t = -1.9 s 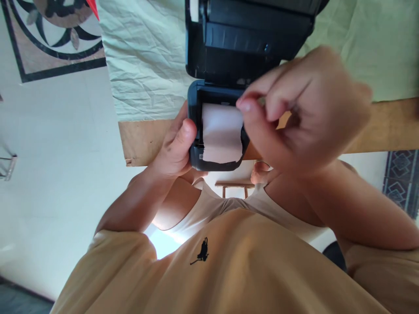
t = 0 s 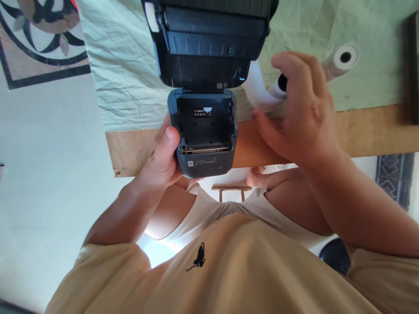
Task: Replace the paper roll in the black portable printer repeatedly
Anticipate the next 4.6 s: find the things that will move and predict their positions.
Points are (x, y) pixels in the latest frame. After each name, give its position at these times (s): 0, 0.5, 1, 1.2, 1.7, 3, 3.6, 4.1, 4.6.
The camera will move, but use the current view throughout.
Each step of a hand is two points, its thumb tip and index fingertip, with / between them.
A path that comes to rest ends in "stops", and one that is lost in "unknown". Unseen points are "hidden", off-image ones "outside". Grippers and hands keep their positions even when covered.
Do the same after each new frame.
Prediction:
black portable printer: (207, 112) (206, 111) (211, 110) (212, 108) (211, 108) (207, 104) (209, 107) (210, 107) (213, 107)
thin paper roll with wide black core: (274, 91) (264, 103) (264, 109) (273, 95) (266, 97) (236, 115) (212, 118) (213, 133) (219, 138)
right hand: (257, 118)/(264, 63) (264, 118)/(253, 92) (252, 120)/(252, 101) (269, 115)/(256, 83) (262, 114)/(250, 86) (230, 131)/(220, 96) (221, 127)/(215, 126) (215, 161)/(213, 159) (240, 126)/(248, 99)

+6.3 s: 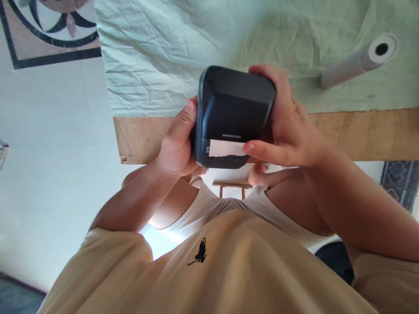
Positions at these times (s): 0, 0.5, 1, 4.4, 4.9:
black portable printer: (232, 115) (234, 118) (238, 112) (241, 102) (242, 102)
thick white paper roll with small core: (359, 62) (359, 62) (359, 62) (356, 60) (346, 67)
left hand: (183, 94)/(218, 100) (192, 93)/(228, 98) unknown
right hand: (241, 155)/(243, 73) (235, 158)/(240, 76) (261, 147)/(281, 67) (329, 86)/(354, 40) (325, 89)/(338, 49)

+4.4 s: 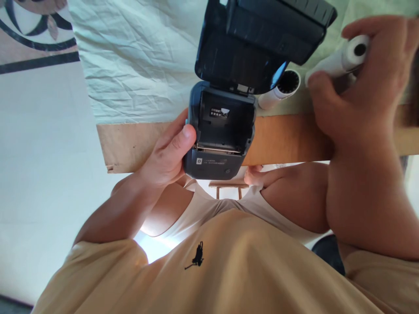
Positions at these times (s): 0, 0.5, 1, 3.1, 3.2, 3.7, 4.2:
black portable printer: (224, 108) (225, 108) (221, 105) (220, 129) stops
thick white paper roll with small core: (339, 61) (331, 68) (234, 136) hidden hidden hidden hidden
left hand: (189, 124)/(220, 112) (189, 126)/(220, 105) (180, 122)/(212, 121) (201, 144)/(210, 109) (196, 134)/(209, 116) (191, 149)/(207, 117) (193, 139)/(213, 117)
right hand: (315, 87)/(336, 42) (311, 90)/(321, 51) (239, 142)/(224, 126) (235, 138)/(258, 149) (237, 137)/(250, 132) (224, 154)/(239, 121) (223, 152)/(237, 118)

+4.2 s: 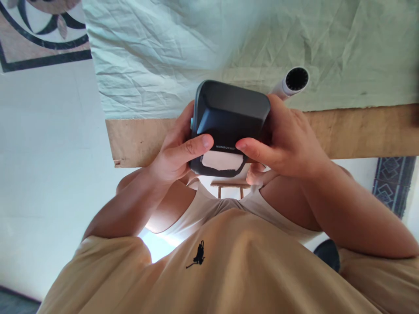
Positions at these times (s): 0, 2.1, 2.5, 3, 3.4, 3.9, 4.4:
black portable printer: (229, 126) (234, 97) (239, 99) (225, 98) stops
thick white paper roll with small core: hidden (235, 122) (232, 132) (292, 138) (328, 89) (349, 62) (353, 53)
left hand: (203, 133)/(222, 112) (197, 120)/(228, 103) (214, 132)/(229, 115) (195, 117)/(218, 105) (194, 113)/(217, 107) (194, 77)/(226, 74) (191, 119)/(216, 101)
right hand: (232, 146)/(245, 115) (266, 101)/(245, 113) (238, 126)/(238, 118) (341, 125)/(273, 90) unknown

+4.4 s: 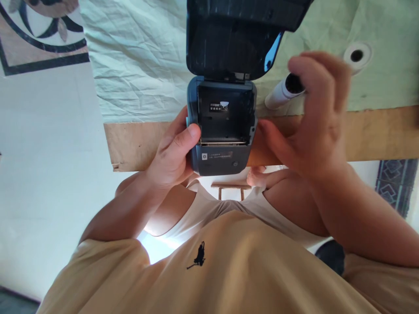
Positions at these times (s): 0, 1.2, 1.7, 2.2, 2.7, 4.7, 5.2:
black portable printer: (223, 103) (224, 102) (223, 104) (224, 103) (226, 124) (230, 128) (230, 128)
thin paper roll with wide black core: (285, 91) hidden (224, 121) (224, 132) hidden hidden hidden
left hand: (189, 124)/(215, 105) (198, 124)/(218, 109) (192, 126)/(218, 111) (215, 149)/(209, 107) (214, 114)/(209, 81) (214, 142)/(221, 119) (198, 129)/(214, 116)

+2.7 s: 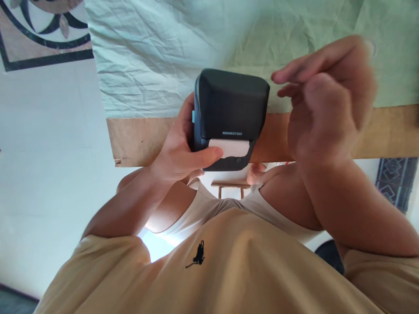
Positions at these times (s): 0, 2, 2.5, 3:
left hand: (218, 106)/(212, 76) (218, 134)/(224, 113) (202, 121)/(217, 111) (213, 118)/(229, 101)

